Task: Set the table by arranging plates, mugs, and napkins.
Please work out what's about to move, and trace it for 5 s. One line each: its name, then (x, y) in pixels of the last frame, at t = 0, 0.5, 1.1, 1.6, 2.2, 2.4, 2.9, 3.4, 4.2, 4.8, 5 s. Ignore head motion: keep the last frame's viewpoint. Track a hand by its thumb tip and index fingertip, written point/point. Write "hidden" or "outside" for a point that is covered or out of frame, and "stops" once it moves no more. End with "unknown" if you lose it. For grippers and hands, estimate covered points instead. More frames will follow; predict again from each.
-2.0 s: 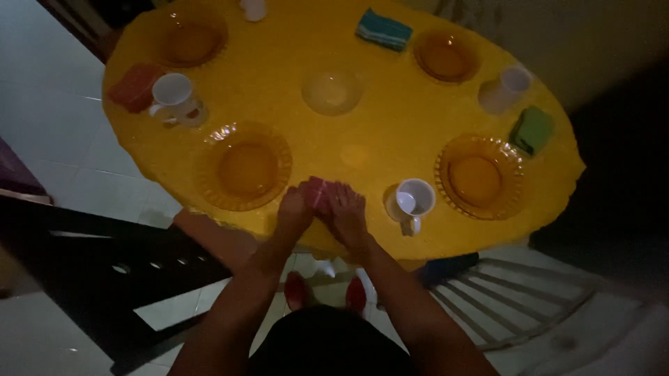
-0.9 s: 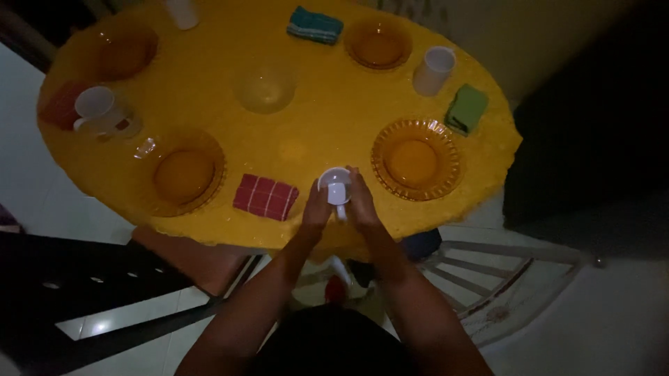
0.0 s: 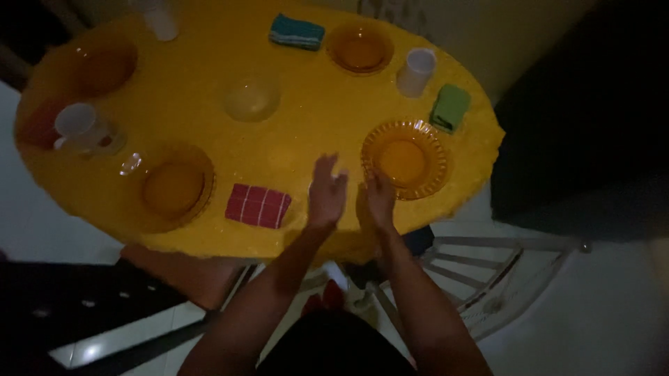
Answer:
white mug: (315, 173) (313, 148) stops
large amber glass plate: (405, 160) (405, 160) (405, 157) (408, 158) (418, 155) (394, 130) stops
green napkin: (450, 108) (450, 108) (450, 108) (450, 108) (450, 108) (450, 108) (450, 108) (450, 108) (435, 65) (450, 41) (450, 41)
white mug: (416, 72) (416, 72) (416, 72) (416, 72) (416, 72) (416, 72) (416, 72) (416, 72) (416, 72) (381, 41) (382, 45)
left hand: (344, 172)/(334, 154) (396, 182)/(391, 177) (370, 176)/(376, 176) (390, 189)/(366, 177) (393, 174)/(364, 164) (409, 168)/(388, 151) (422, 146)/(406, 137) (429, 126)/(419, 117) (409, 82)/(393, 81) (404, 50)/(366, 50) (412, 35)/(378, 30)
right hand: (370, 179)/(364, 178) (398, 189)/(397, 189) (438, 171)/(437, 168) (442, 168)/(438, 166) (444, 170)/(450, 157) (453, 153)/(455, 143) (444, 124)/(440, 109) (445, 122)/(437, 114) (439, 76)/(426, 75) (398, 46)/(387, 36) (390, 53)/(379, 38)

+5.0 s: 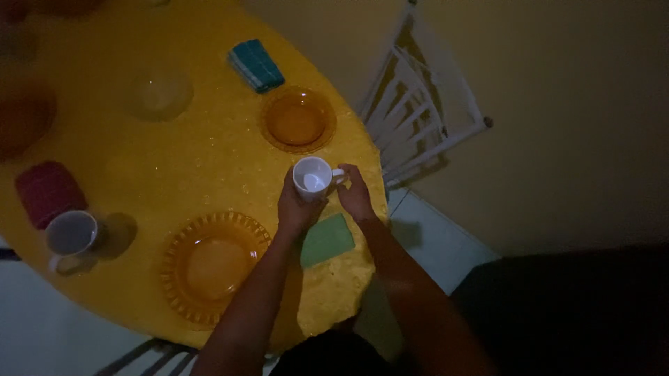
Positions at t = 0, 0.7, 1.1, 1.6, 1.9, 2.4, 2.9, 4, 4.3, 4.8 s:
green napkin: (327, 240) (327, 240) (327, 240) (321, 248) (319, 249) (319, 238) (312, 238) (304, 200) stops
small amber glass plate: (298, 119) (298, 119) (298, 119) (298, 119) (298, 119) (298, 119) (298, 119) (298, 119) (291, 115) (283, 106)
left hand: (327, 196)/(301, 166) (322, 206)/(298, 175) (323, 237)/(305, 222) (314, 236)/(298, 232) (312, 235)/(293, 229) (313, 227)/(298, 225) (308, 233)/(295, 219) (276, 131)/(261, 131) (267, 133)/(257, 129) (266, 131)/(251, 128)
right hand: (339, 185)/(341, 163) (339, 188)/(342, 181) (328, 232)/(334, 221) (342, 201)/(353, 185) (335, 196)/(340, 198) (340, 197)/(341, 197) (338, 212)/(345, 216) (338, 109)/(340, 100) (319, 114)/(322, 103) (316, 108)/(315, 98)

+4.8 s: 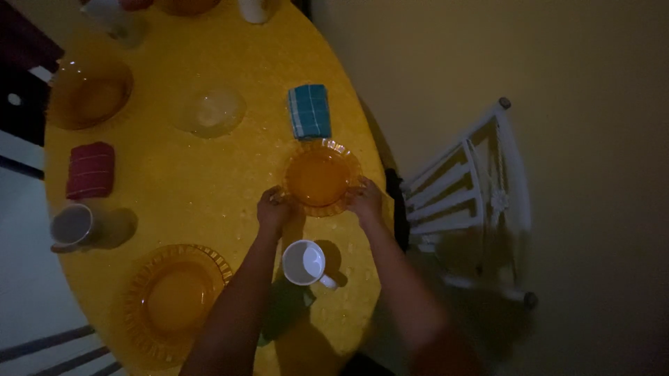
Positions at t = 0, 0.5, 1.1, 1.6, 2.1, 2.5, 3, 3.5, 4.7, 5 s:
white mug: (304, 262) (304, 262) (304, 262) (304, 262) (304, 262) (304, 262) (304, 262) (304, 262) (332, 292) (323, 298)
small amber glass plate: (320, 178) (327, 174) (310, 177) (310, 177) (310, 177) (310, 177) (310, 177) (311, 188) (331, 235) (331, 235)
teal checked napkin: (309, 111) (309, 111) (309, 111) (297, 115) (294, 98) (293, 94) (327, 141) stops
left hand: (293, 198)/(281, 188) (299, 200)/(289, 184) (287, 152)/(277, 143) (287, 131)/(280, 127) (283, 115)/(279, 107) (283, 116)/(279, 108) (281, 155)/(274, 155) (274, 184)/(269, 183) (317, 258)/(335, 265) (308, 257)/(324, 268)
right hand: (353, 190)/(357, 177) (353, 192)/(366, 177) (331, 142)/(332, 132) (315, 127)/(313, 112) (302, 116)/(307, 100) (297, 115)/(297, 105) (329, 152)/(328, 146) (332, 165)/(329, 157) (354, 263)/(347, 264) (342, 265)/(341, 282)

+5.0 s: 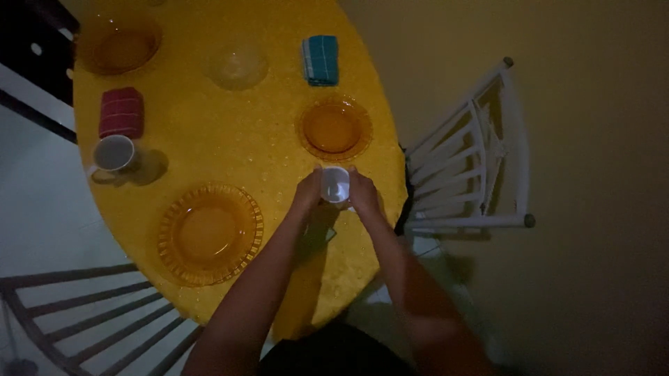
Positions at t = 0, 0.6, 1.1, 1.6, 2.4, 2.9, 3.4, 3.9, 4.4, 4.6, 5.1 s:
green napkin: (317, 236) (327, 228) (342, 234) (350, 235) (302, 262) stops
white mug: (334, 186) (347, 202) stops
large amber glass plate: (118, 43) (118, 43) (118, 43) (118, 43) (118, 43) (118, 43) (118, 43) (118, 43) (118, 43) (118, 43) (163, 68)
left hand: (317, 165)/(330, 178) (324, 214)/(318, 199) (335, 249)/(333, 218) (333, 264)/(328, 220) (221, 282)/(224, 249) (29, 246)/(47, 208) outside outside (35, 87)/(59, 75) (47, 61)/(71, 54) (112, 55)/(116, 46)
right hand: (350, 166)/(347, 188) (346, 207)/(345, 206) (349, 238)/(351, 223) (350, 273)/(368, 246) (220, 265)/(232, 240) (19, 230)/(44, 199) outside outside (7, 74)/(42, 67) (83, 76)/(103, 64) (215, 99)/(217, 95)

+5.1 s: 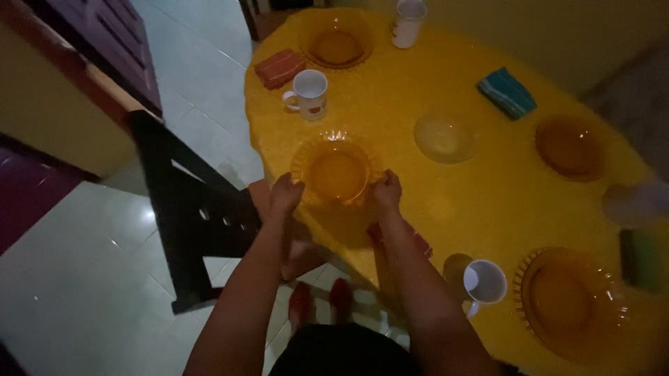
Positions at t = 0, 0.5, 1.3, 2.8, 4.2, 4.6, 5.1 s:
dark red checked napkin: (412, 242) (412, 242) (412, 242) hidden (405, 215) (401, 213) (404, 201)
large amber glass plate: (336, 170) (323, 173) (324, 160) (342, 147) stops
white mug with printed picture: (309, 95) (309, 95) (309, 95) (297, 97) (311, 71) stops
left hand: (302, 182)/(287, 173) (290, 173)/(279, 171) (294, 147)/(282, 141) (282, 113)/(287, 120) (393, 210)/(387, 198) (384, 206)/(380, 197) (387, 214)/(391, 193)
right hand: (390, 172)/(385, 168) (373, 177)/(366, 179) (372, 149)/(373, 142) (299, 105)/(313, 80) (406, 234)/(413, 214) (404, 233)/(408, 214) (397, 218)/(407, 196)

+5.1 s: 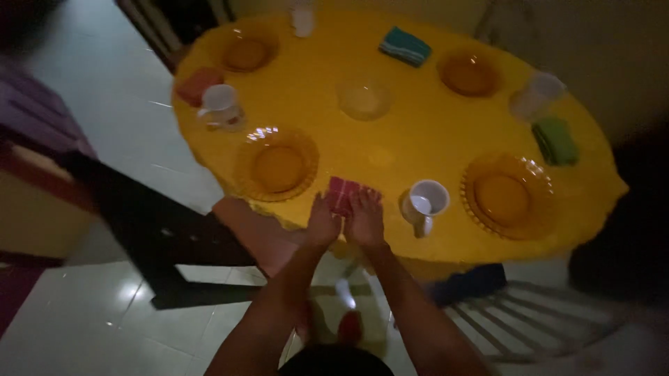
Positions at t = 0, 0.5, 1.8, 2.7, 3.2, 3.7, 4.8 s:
orange striped napkin: (198, 86) (198, 86) (218, 76) (251, 134) (251, 161) stops
large amber glass plate: (246, 49) (246, 49) (246, 49) (246, 49) (246, 49) (234, 42) (239, 26)
left hand: (339, 214)/(336, 193) (266, 156)/(262, 130) (145, 47)/(162, 55) (181, 97)/(194, 100) (199, 57)/(209, 63) (220, 44)/(227, 46) outside
right hand: (350, 214)/(351, 190) (266, 137)/(265, 124) (197, 54)/(200, 58) (206, 101)/(217, 98) (265, 97)/(280, 96) (264, 58)/(265, 55) (292, 24)/(308, 30)

